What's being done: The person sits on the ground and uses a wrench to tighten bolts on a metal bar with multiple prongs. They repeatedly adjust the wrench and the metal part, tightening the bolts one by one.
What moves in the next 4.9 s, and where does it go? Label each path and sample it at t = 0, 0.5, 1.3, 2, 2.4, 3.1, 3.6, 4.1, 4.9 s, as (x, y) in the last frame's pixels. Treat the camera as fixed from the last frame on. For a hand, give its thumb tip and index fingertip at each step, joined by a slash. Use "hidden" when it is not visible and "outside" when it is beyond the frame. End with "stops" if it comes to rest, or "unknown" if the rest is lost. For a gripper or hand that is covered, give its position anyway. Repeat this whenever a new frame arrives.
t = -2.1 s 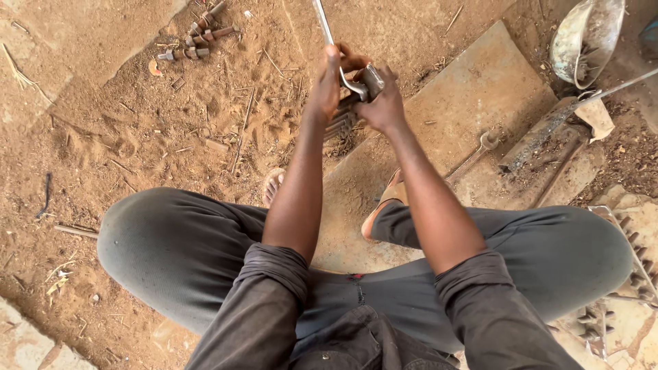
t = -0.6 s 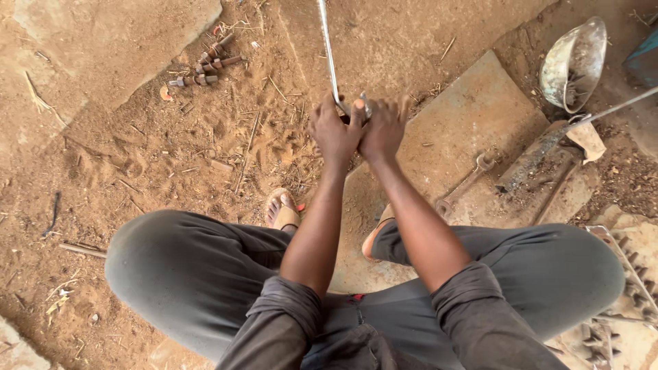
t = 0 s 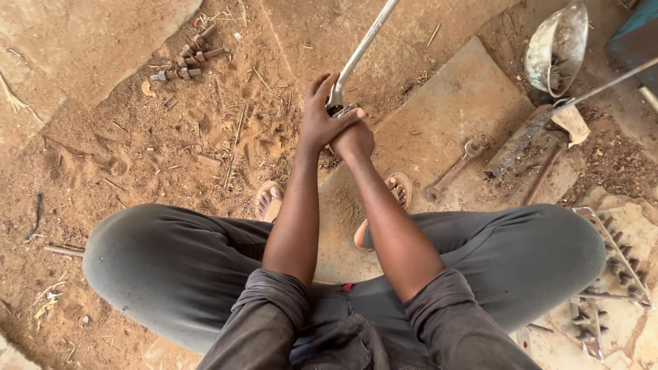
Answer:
long silver offset ring wrench: (376, 26) (375, 31) (461, 92) (449, 110) (455, 108) (453, 80) (442, 62) (435, 71) (425, 82)
pronged metal bar with bolts: (338, 119) (333, 127) (355, 114) (350, 114) (346, 110) (344, 110) (346, 114) (340, 118) (341, 118)
left hand: (364, 113)/(334, 73) (353, 119)/(330, 85) (364, 129)/(350, 92) (351, 131)/(345, 92) (354, 128)/(349, 87) (352, 119)/(349, 86) (356, 118)/(347, 87) (351, 122)/(344, 94) (350, 120)/(345, 94)
right hand: (334, 116)/(337, 132) (372, 93)/(374, 75) (470, 77)/(442, 91) (464, 92)/(441, 105) (460, 85)/(437, 99) (436, 51)/(426, 56) (495, 45)/(531, 36) unknown

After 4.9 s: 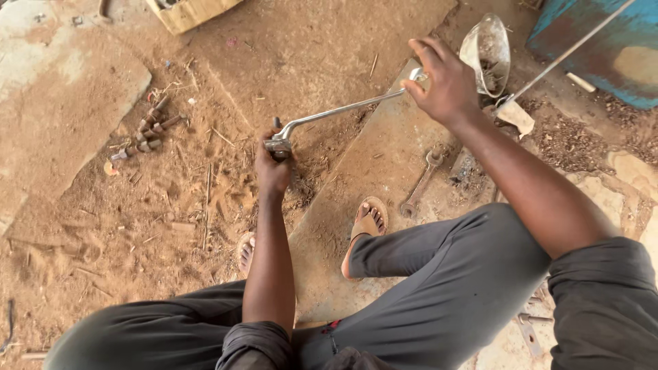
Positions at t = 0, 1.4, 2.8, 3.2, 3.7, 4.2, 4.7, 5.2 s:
long silver offset ring wrench: (352, 106) (347, 103) (358, 131) (358, 130) (364, 133) (391, 137) (391, 129) (358, 128)
pronged metal bar with bolts: (283, 156) (276, 157) (286, 162) (285, 161) (289, 159) (300, 149) (295, 152) (279, 150)
left hand: (293, 156)/(281, 132) (291, 158)/(274, 133) (298, 163)/(286, 137) (299, 164)/(284, 140) (303, 163)/(280, 135) (323, 156)/(300, 141) (319, 157)/(294, 142) (292, 156)/(279, 128)
right hand: (405, 83)/(418, 41) (461, 37)/(432, 62) (401, 135)/(406, 128) (399, 136)/(409, 132) (404, 139)/(410, 132) (422, 134)/(425, 129) (421, 117)/(428, 117) (397, 134)/(407, 133)

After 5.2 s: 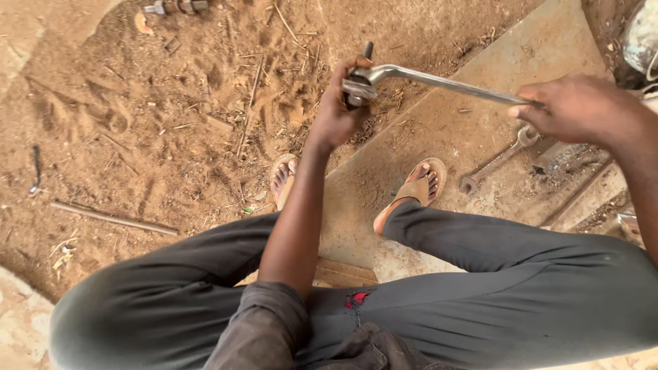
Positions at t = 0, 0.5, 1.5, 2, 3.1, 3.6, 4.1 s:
long silver offset ring wrench: (463, 87) (452, 91) (487, 67) hidden (547, 90) (524, 77) (539, 102)
pronged metal bar with bolts: (357, 99) (343, 102) (364, 85) (406, 68) (389, 102) stops
left hand: (371, 110)/(367, 69) (356, 112)/(338, 70) (371, 100)/(355, 58) (402, 77)/(408, 51) (395, 105)/(395, 54) (392, 120)/(404, 75) (397, 115)/(399, 76)
right hand: (516, 115)/(526, 115) (500, 113)/(507, 103) (530, 95)/(549, 92) outside (571, 111)/(588, 111) (555, 103)/(571, 97) (578, 118)/(587, 104)

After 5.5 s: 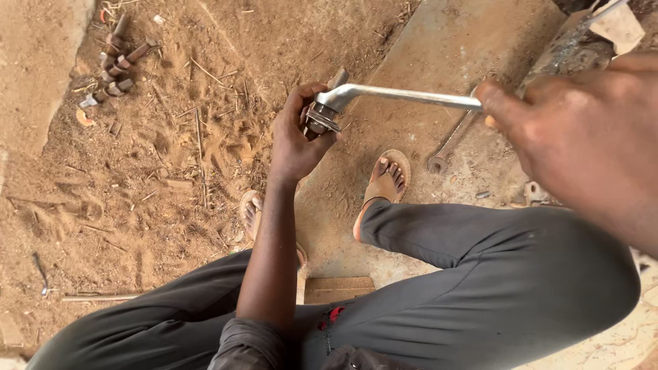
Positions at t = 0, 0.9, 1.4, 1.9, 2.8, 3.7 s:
long silver offset ring wrench: (452, 100) (442, 84) (412, 89) (443, 80) (461, 91) (434, 114)
pronged metal bar with bolts: (322, 119) (290, 110) (276, 111) (289, 117) (331, 115) (322, 120)
left hand: (340, 134)/(324, 89) (312, 124)/(292, 85) (294, 119)/(278, 81) (309, 123)/(291, 90) (346, 125)/(326, 78) (338, 130)/(317, 86)
right hand: (507, 117)/(490, 97) (481, 86)/(460, 66) (445, 92)/(431, 78) (465, 89)/(479, 69) (419, 95)/(430, 90) (429, 120)/(429, 110)

